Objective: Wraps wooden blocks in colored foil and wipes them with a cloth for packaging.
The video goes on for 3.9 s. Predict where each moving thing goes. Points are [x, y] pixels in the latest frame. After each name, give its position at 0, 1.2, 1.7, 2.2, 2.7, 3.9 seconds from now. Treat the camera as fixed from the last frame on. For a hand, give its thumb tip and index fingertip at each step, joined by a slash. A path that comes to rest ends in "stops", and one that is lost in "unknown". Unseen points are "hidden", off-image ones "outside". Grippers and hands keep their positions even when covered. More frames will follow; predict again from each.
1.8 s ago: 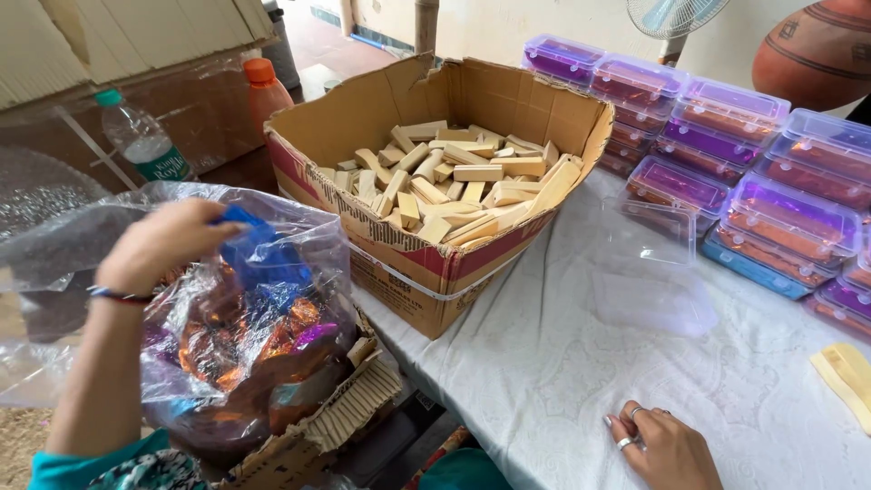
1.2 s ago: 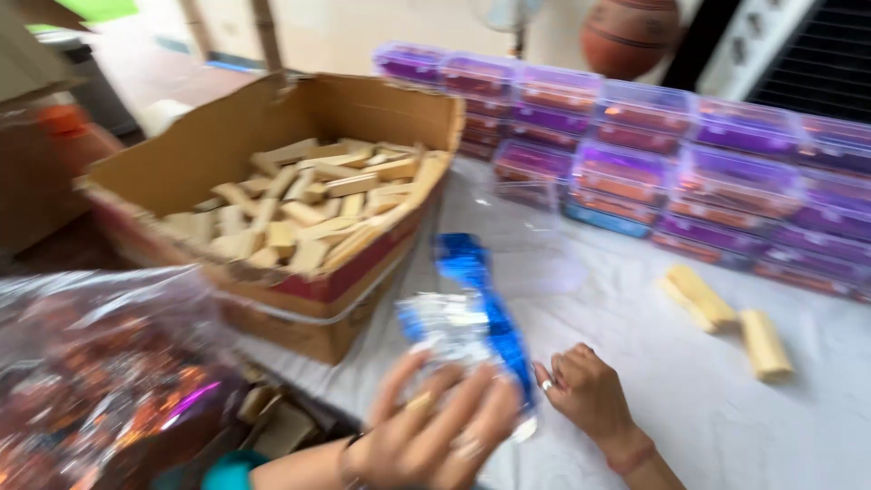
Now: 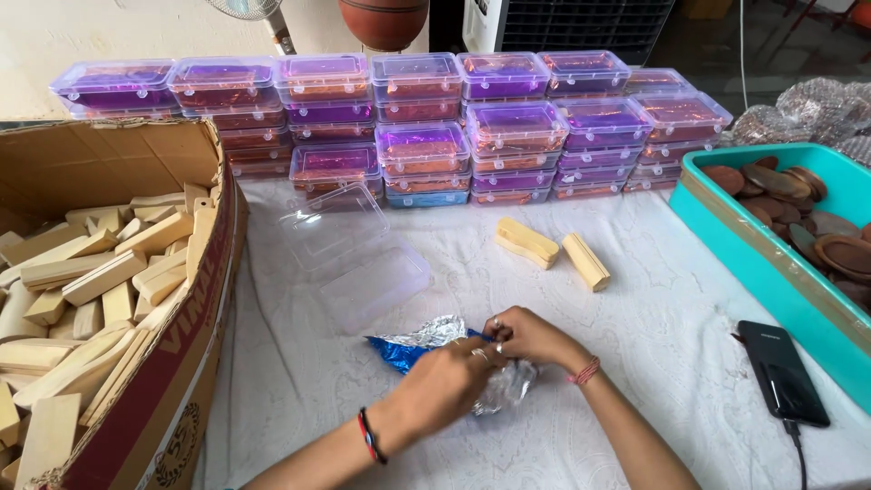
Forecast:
blue foil sheet: [438, 353] [464, 345] [442, 370] [459, 376] [452, 384] [460, 378]
curved wooden block: [525, 242] [525, 242] [520, 235] [480, 288] [467, 323] [464, 330]
small white cloth: hidden [555, 299] [553, 290] [528, 342] [516, 370] [536, 352]
left hand: [484, 371]/[498, 358] [488, 416]/[490, 344] [485, 409]/[469, 359] [484, 368]/[453, 316] [444, 343]/[447, 300] [440, 346]/[443, 313]
right hand: [487, 353]/[491, 353] [543, 253]/[557, 227] [530, 255]/[533, 228] [495, 309]/[488, 273] [481, 339]/[471, 308] [504, 313]/[500, 313]

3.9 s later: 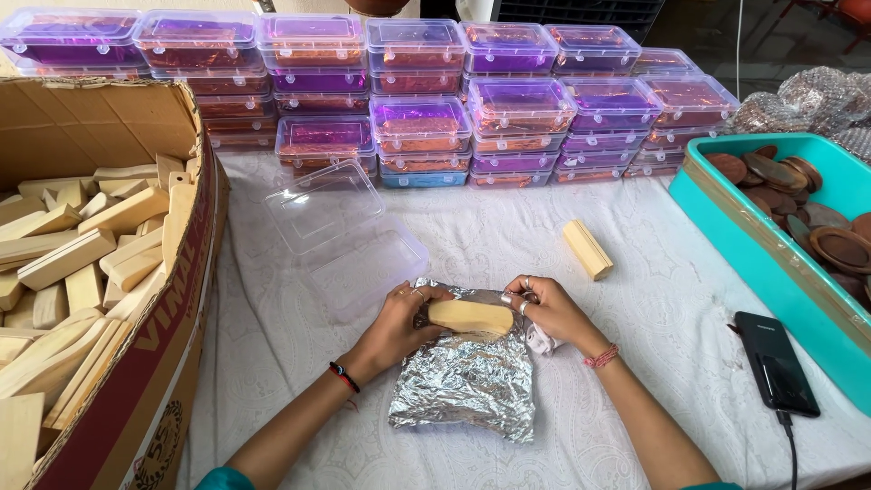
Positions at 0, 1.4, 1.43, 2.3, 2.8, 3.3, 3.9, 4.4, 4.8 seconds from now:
blue foil sheet: [465, 367] [466, 364] [466, 364] [466, 334] [461, 326] [461, 323] [464, 321] [454, 314] [454, 327]
curved wooden block: [470, 317] [461, 340] [462, 340] hidden hidden hidden hidden hidden hidden
small white cloth: [542, 340] hidden hidden hidden hidden [535, 371] [530, 361] [520, 364] [528, 369]
left hand: [447, 334]/[450, 299] [443, 348]/[452, 315] [442, 348]/[451, 316] [437, 391]/[437, 372] [431, 311]/[432, 305] [434, 304]/[433, 305] [432, 301]/[423, 313] [423, 293]/[423, 293] [421, 311]/[412, 282]
right hand: [509, 300]/[505, 300] [491, 343]/[492, 327] [490, 343]/[492, 325] [490, 342]/[491, 331] [499, 340]/[495, 330] [489, 325]/[494, 323] [491, 307]/[486, 308] [489, 308]/[487, 309] [488, 324]/[485, 311]

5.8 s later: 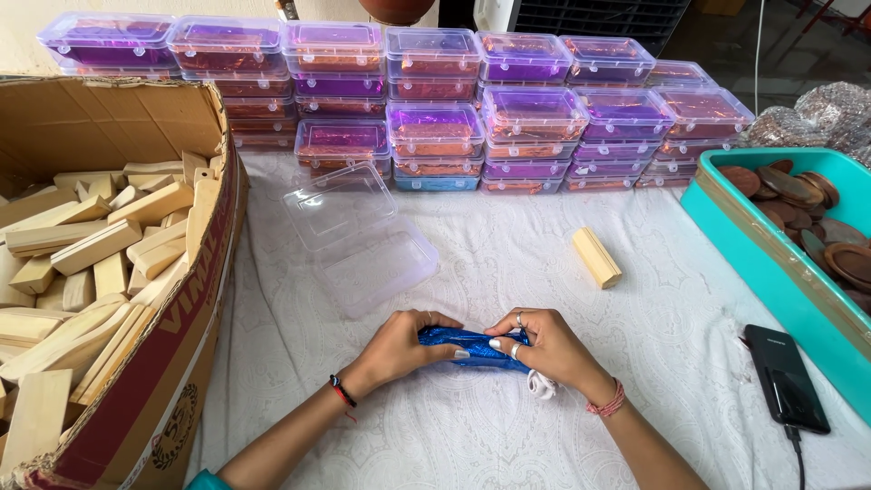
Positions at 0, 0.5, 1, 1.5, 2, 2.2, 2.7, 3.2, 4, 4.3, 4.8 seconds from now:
blue foil sheet: [474, 347] [471, 350] [473, 341] [494, 280] [435, 316] [441, 323] [454, 321] [453, 323] [452, 329] [446, 326] [409, 284]
clear plastic box with hinged lid: [363, 249] [363, 249] [363, 249] [435, 289] [427, 296] [430, 297] [434, 297] [434, 294] [433, 293] [430, 293] [393, 256]
small white cloth: [542, 385] [544, 386] [550, 377] [552, 346] [509, 356] [511, 348] [516, 330] hidden hidden hidden hidden
left hand: [460, 355]/[456, 321] [446, 360]/[453, 332] [381, 289]/[374, 267] [436, 355]/[435, 339] [410, 310]/[414, 288] [423, 322]/[419, 298] [431, 354]/[421, 308] [431, 352]/[425, 303] [424, 359]/[424, 310] [419, 351]/[418, 309] [380, 308]/[377, 273]
right hand: [494, 347]/[488, 337] [491, 354]/[487, 344] [500, 337]/[502, 334] [533, 297]/[532, 291] [472, 330]/[461, 323] [472, 337]/[461, 328] [488, 345]/[497, 326] [484, 348]/[483, 316] [475, 355]/[471, 306] [468, 355]/[467, 300] [460, 360]/[454, 314]

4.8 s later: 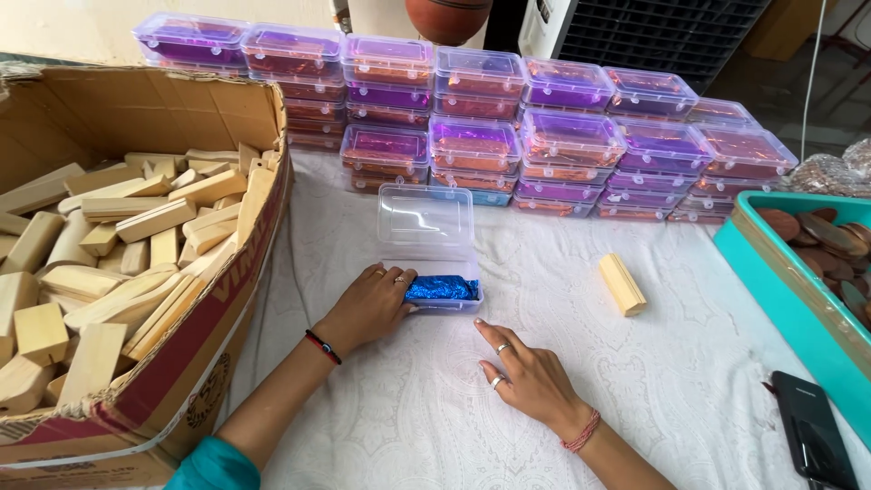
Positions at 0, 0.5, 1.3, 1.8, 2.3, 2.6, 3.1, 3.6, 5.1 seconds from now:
magenta foil sheet: hidden hidden outside outside outside outside hidden [322, 477] [495, 380]
left hand: [411, 308]/[412, 274] [420, 314]/[409, 250] [96, 357]/[49, 368] outside outside outside outside outside [472, 326]/[482, 292]
right hand: [484, 367]/[482, 321] [488, 375]/[481, 350] [497, 356]/[490, 333] [502, 335]/[497, 320] [503, 348]/[499, 328] [504, 345]/[499, 326] [500, 346]/[496, 327] [497, 367]/[492, 344] [482, 370]/[498, 323]

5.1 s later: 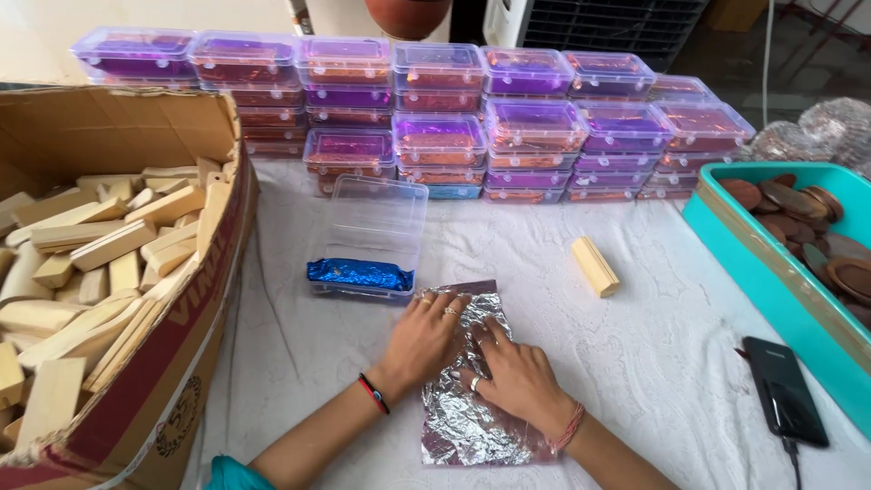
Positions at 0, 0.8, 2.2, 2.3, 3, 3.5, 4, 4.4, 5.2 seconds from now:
magenta foil sheet: [476, 381] [487, 381] [492, 397] [492, 395] [485, 397] [481, 397] [493, 397] [490, 395] [478, 390]
rounded wooden block: [593, 265] [580, 271] [472, 317] [473, 318] [472, 329] [472, 328] [475, 333] [479, 333] [471, 330]
small white cloth: hidden hidden [534, 325] [534, 325] [515, 349] [523, 340] [522, 338] [522, 337] hidden
left hand: [453, 327]/[460, 291] [482, 359]/[466, 307] [457, 338]/[460, 298] [454, 338]/[462, 298] [462, 349]/[453, 278] [460, 342]/[465, 301] [463, 348]/[463, 305] [465, 348]/[466, 314] [460, 341]/[463, 306]
right hand: [465, 371]/[479, 321] [581, 290]/[600, 277] [493, 287]/[492, 281] [493, 284]/[491, 287] [499, 325]/[493, 313] [492, 347]/[486, 309] [494, 347]/[487, 317] [493, 346]/[487, 312] [487, 338]/[484, 316]

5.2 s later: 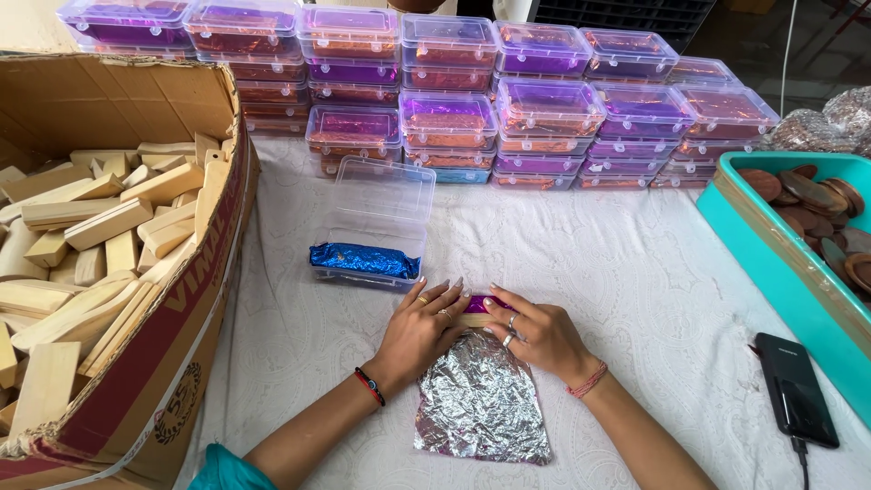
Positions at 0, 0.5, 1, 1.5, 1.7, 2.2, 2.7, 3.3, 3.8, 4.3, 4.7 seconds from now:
magenta foil sheet: [480, 382] [481, 382] [495, 383] [478, 342] [485, 318] [476, 295] [481, 310] [482, 273] [485, 276] [479, 290] [489, 291]
left hand: [462, 331]/[466, 295] [436, 340]/[456, 308] [442, 376]/[459, 348] [444, 316]/[452, 303] [449, 307]/[453, 293] [446, 298]/[453, 295] [446, 303]/[458, 297] [456, 297]/[461, 298] [459, 298]/[458, 291] [456, 302]/[462, 299] [429, 274]/[431, 287]
right hand: [490, 328]/[487, 305] [492, 327]/[491, 310] [494, 326]/[491, 308] [495, 326]/[487, 309] [509, 330]/[495, 310] [485, 318]/[492, 306] [504, 306]/[491, 297] [508, 291]/[503, 305] [507, 297]/[502, 308] [506, 298]/[499, 304] [519, 292]/[513, 298]

